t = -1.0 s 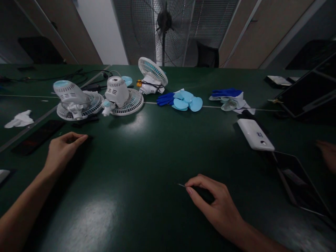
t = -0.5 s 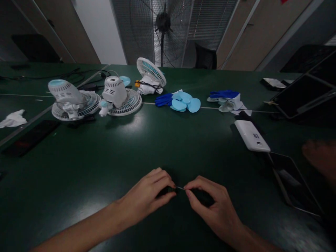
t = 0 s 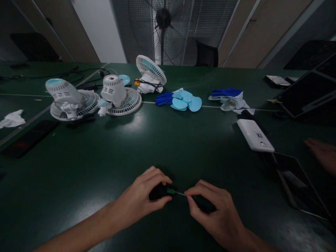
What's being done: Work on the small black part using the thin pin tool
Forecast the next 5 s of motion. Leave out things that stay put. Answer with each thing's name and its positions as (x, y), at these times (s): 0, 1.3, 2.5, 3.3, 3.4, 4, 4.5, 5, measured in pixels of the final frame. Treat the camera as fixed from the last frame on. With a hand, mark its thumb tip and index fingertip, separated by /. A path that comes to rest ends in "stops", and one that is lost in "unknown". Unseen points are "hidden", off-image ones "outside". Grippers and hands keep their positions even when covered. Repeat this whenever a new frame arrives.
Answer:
small black plastic part: (163, 190) (161, 191) (90, 143) (87, 143) stops
left hand: (169, 199)/(173, 188) (169, 197)/(172, 191) (91, 147)/(93, 140) (76, 151)/(75, 147) (74, 150)/(72, 145) (74, 144)/(72, 140) (76, 144)/(74, 138) (90, 146)/(90, 139)

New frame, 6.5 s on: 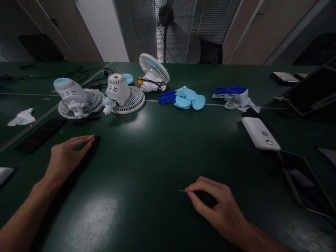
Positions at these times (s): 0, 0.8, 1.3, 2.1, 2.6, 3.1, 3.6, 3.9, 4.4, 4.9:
small black plastic part: (92, 139) (167, 184) (166, 184) (166, 184) (168, 186) (166, 185) (169, 188) (146, 172) (93, 141) (92, 142)
left hand: (94, 144)/(92, 138) (166, 188)/(172, 182) (172, 191)/(178, 182) (174, 192)/(179, 187) (174, 191)/(179, 185) (174, 192)/(178, 185) (173, 195)/(179, 189) (142, 173)/(150, 168) (92, 147)/(94, 138) (80, 151)/(80, 146)

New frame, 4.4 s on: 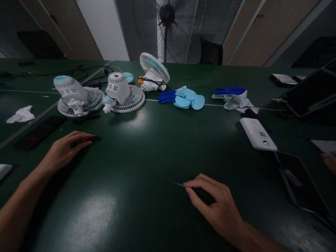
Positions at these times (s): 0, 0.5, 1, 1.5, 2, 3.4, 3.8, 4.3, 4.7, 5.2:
thin pin tool with black handle: (198, 190) (198, 190) (198, 191) (198, 192) (197, 192) (197, 191) (198, 192) (197, 193) (196, 194) (191, 193)
small black plastic part: (92, 139) (92, 140) (92, 140) (92, 140) (92, 139) (139, 162) (164, 183) stops
tiny green circuit board: hidden hidden hidden (88, 135) (94, 137) (146, 163) (173, 184) stops
left hand: (92, 145)/(93, 137) (80, 148)/(80, 144) (82, 141)/(80, 135) (87, 141)/(84, 136) (91, 144)/(91, 137) (142, 165)/(145, 162) (169, 189)/(176, 184) stops
right hand: (190, 190)/(184, 190) (190, 190)/(184, 190) (190, 190)/(185, 191) (191, 191)/(184, 191) (190, 190)/(184, 192) (190, 190)/(184, 191) (192, 191)/(187, 193) (192, 192)/(186, 194) (189, 192)/(183, 192) (182, 192)/(173, 186)

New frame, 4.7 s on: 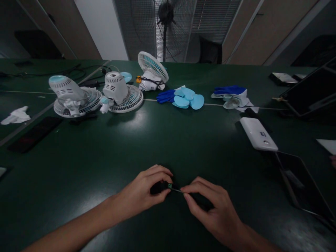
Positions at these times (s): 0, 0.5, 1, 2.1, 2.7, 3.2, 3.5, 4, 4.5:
thin pin tool with black handle: (195, 197) (190, 196) (188, 201) (186, 200) (186, 200) (185, 199) (185, 199) (185, 200) (190, 196)
small black plastic part: (162, 185) (162, 186) (165, 186) (67, 139) (69, 138) (68, 141) (68, 142) (72, 140) (140, 163)
left hand: (168, 193)/(174, 187) (168, 192)/(175, 187) (168, 190)/(175, 186) (67, 141)/(65, 137) (62, 146)/(67, 137) (63, 144)/(66, 142) (63, 149)/(66, 141) (75, 146)/(77, 139) (138, 169)/(148, 159)
right hand: (188, 195)/(182, 195) (181, 195)/(172, 189) (178, 200)/(168, 192) (180, 199)/(172, 192) (180, 199)/(172, 193) (179, 199)/(171, 193) (179, 199)/(171, 194) (180, 199)/(172, 194) (184, 195)/(175, 190)

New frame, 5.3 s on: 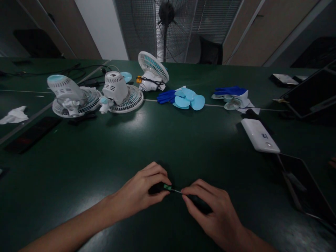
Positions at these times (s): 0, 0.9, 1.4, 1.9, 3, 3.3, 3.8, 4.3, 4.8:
small black plastic part: (159, 187) (161, 189) (151, 168) (75, 133) (76, 133) (76, 133) (76, 133) (73, 131) (73, 133)
tiny green circuit board: (167, 188) (167, 190) (153, 171) (142, 155) hidden hidden hidden (76, 129) hidden
left hand: (168, 194)/(173, 187) (167, 195)/(173, 191) (149, 169)/(156, 164) (74, 137)/(76, 130) (134, 151)/(138, 148) (86, 130)/(84, 126) (72, 130)/(65, 124) (77, 135)/(74, 129) (76, 135)/(71, 131)

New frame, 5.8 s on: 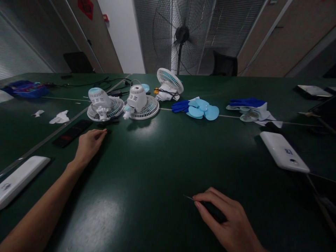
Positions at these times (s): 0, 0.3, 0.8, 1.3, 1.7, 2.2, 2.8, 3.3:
small black plastic part: (103, 132) (148, 164) (173, 193) (174, 194) (175, 195) (158, 172) (106, 138) (106, 139)
left hand: (108, 134)/(107, 131) (149, 164)/(150, 168) (181, 199)/(189, 195) (182, 203)/(186, 198) (182, 204)/(187, 199) (156, 173)/(163, 171) (105, 141)/(107, 135) (99, 139)/(98, 129)

